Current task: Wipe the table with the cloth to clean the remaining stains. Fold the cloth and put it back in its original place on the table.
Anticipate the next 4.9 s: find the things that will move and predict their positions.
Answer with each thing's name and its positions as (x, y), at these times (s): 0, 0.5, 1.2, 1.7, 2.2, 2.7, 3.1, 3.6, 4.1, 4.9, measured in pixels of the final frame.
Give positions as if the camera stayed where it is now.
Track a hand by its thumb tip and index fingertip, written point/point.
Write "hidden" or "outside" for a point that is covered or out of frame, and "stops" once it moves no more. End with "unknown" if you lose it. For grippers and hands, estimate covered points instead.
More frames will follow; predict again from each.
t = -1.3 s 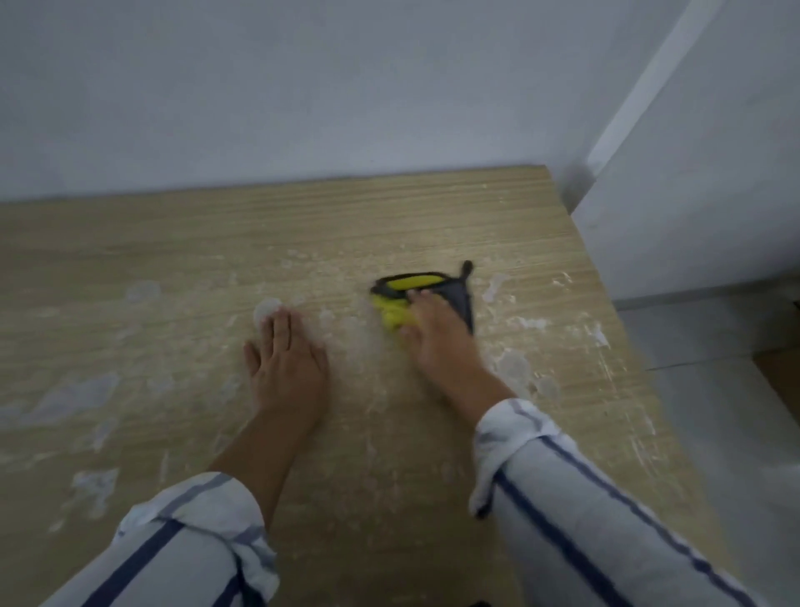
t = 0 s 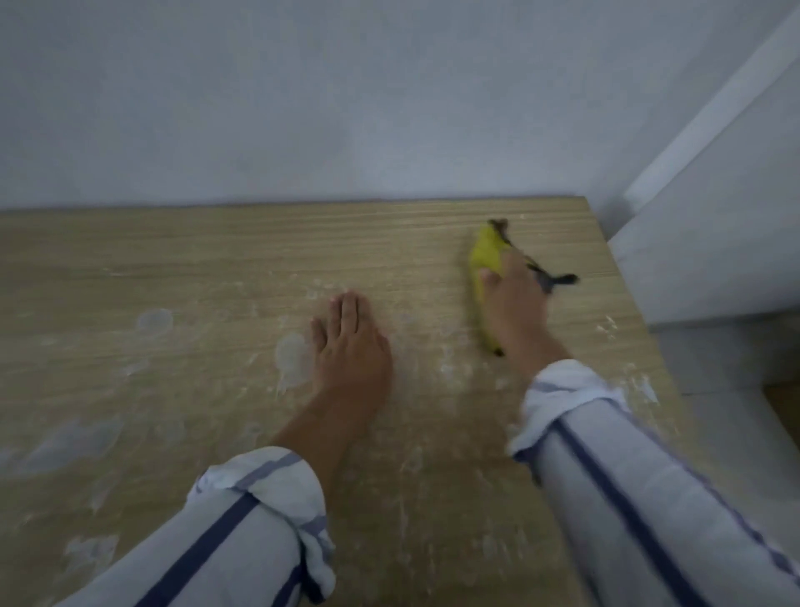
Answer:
yellow and gray cleaning cloth: (506, 275) (564, 245) (535, 335) (534, 416) (339, 435) (283, 403) (177, 530) outside outside outside
left hand: (376, 325)/(354, 288) (379, 322)/(359, 284) (404, 321)/(386, 288) (429, 443)/(409, 393) (243, 502)/(213, 455) (127, 533)/(119, 476) outside/(30, 580) outside outside unknown
right hand: (488, 271)/(496, 263) (539, 247)/(555, 237) (519, 352)/(516, 345) (528, 441)/(536, 404) (318, 476)/(328, 424) (252, 445)/(266, 395) (146, 586)/(159, 528) outside outside outside

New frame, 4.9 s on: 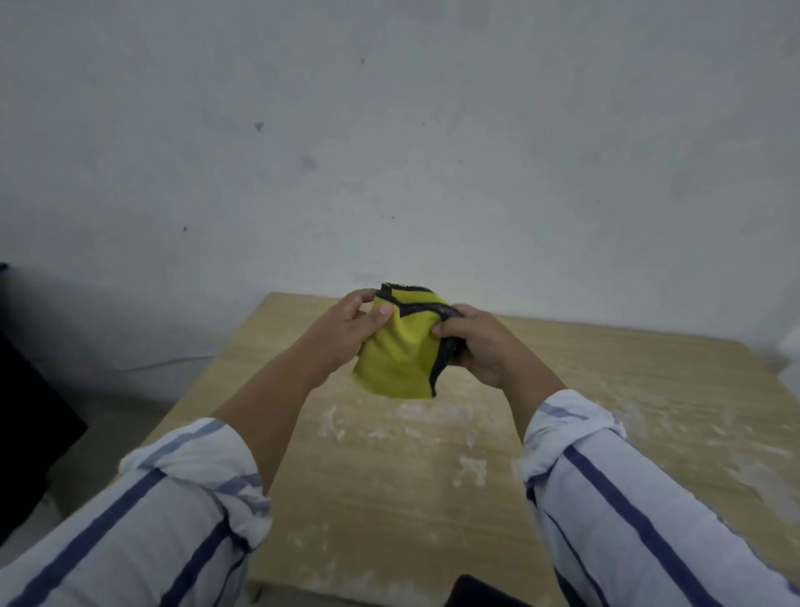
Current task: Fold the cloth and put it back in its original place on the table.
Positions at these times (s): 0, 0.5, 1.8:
yellow and gray cleaning cloth: (404, 342) (394, 264) (289, 322)
left hand: (391, 302)/(392, 297) (372, 213)/(387, 226) (271, 318)/(279, 303)
right hand: (432, 333)/(428, 320) (440, 229)/(421, 249) (304, 310)/(306, 305)

